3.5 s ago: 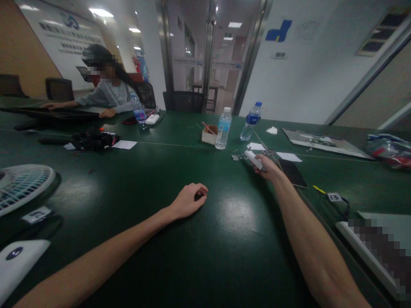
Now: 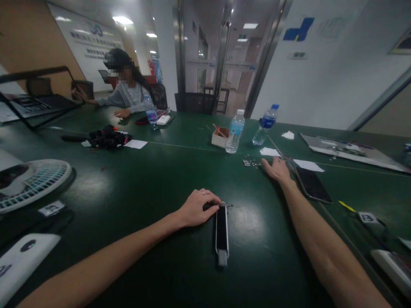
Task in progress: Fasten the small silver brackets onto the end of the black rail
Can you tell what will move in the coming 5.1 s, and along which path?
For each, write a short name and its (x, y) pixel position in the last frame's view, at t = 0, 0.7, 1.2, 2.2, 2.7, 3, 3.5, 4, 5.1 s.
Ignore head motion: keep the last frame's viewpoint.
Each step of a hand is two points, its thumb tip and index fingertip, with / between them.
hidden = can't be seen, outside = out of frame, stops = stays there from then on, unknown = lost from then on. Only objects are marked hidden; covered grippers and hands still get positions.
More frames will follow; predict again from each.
bunch of small metal nuts and washers: (255, 163) (244, 175) (231, 187) (246, 189) stops
right hand: (263, 159)/(272, 158) (239, 166)/(239, 160) (229, 193)/(230, 181) (247, 183)/(246, 185) (267, 181)/(264, 183) (254, 185)/(251, 183) (245, 195)/(243, 195) (248, 194)/(247, 195) (232, 191)/(229, 189)

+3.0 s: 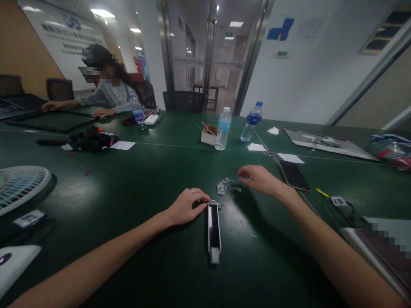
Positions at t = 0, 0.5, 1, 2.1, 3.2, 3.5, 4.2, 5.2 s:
right hand: (241, 179)/(239, 177) (233, 190)/(232, 190) (236, 189)/(235, 190) (221, 187)/(219, 185) (226, 207)/(224, 206) (225, 207)/(224, 206) (243, 186)/(242, 186) (239, 183)/(236, 184)

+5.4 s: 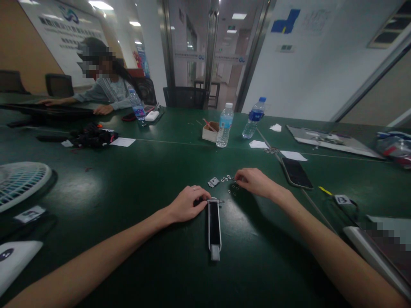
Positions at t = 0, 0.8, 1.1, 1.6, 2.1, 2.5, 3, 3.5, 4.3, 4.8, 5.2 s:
right hand: (238, 182)/(235, 182) (227, 202)/(223, 202) (227, 204)/(224, 202) (222, 205)/(221, 202) (238, 190)/(235, 185) (232, 192)/(230, 193) (227, 197)/(228, 198) (226, 205)/(225, 204) stops

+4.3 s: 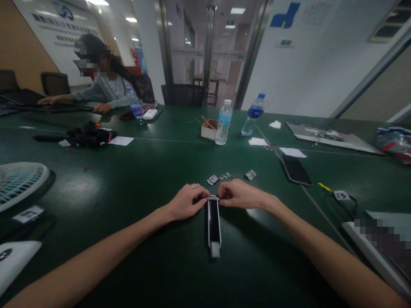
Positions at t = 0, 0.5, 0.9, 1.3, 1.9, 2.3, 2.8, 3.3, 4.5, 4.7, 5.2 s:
right hand: (221, 203)/(222, 201) (222, 203)/(223, 201) (223, 203)/(223, 201) (227, 199)/(228, 197) (243, 186)/(239, 185) (241, 189)/(243, 190) (227, 201)/(226, 201) (224, 203)/(224, 199) (231, 179)/(226, 176) (231, 180)/(227, 178) (233, 177)/(228, 174)

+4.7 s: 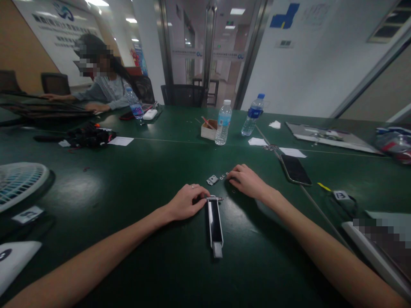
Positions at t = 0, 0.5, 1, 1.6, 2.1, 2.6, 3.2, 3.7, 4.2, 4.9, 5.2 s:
right hand: (231, 180)/(227, 178) (232, 177)/(228, 174) (233, 179)/(231, 178) (239, 189)/(238, 191) (227, 198)/(227, 200) (225, 199)/(223, 199) (222, 203)/(220, 199) (222, 203)/(222, 201) stops

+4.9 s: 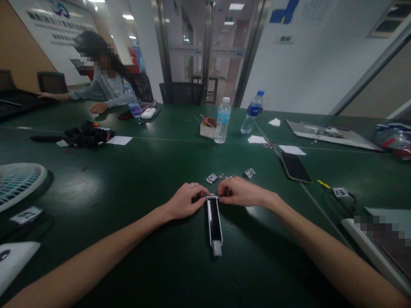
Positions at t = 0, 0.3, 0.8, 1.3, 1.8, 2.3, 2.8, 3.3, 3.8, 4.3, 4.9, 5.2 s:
right hand: (221, 201)/(221, 199) (223, 201)/(223, 200) (236, 181)/(234, 180) (236, 190)/(234, 189) (231, 188)/(233, 189) (212, 202)/(210, 202) (208, 199)/(208, 199) (216, 193)/(215, 186) (218, 193)/(218, 184) (217, 193)/(221, 186) stops

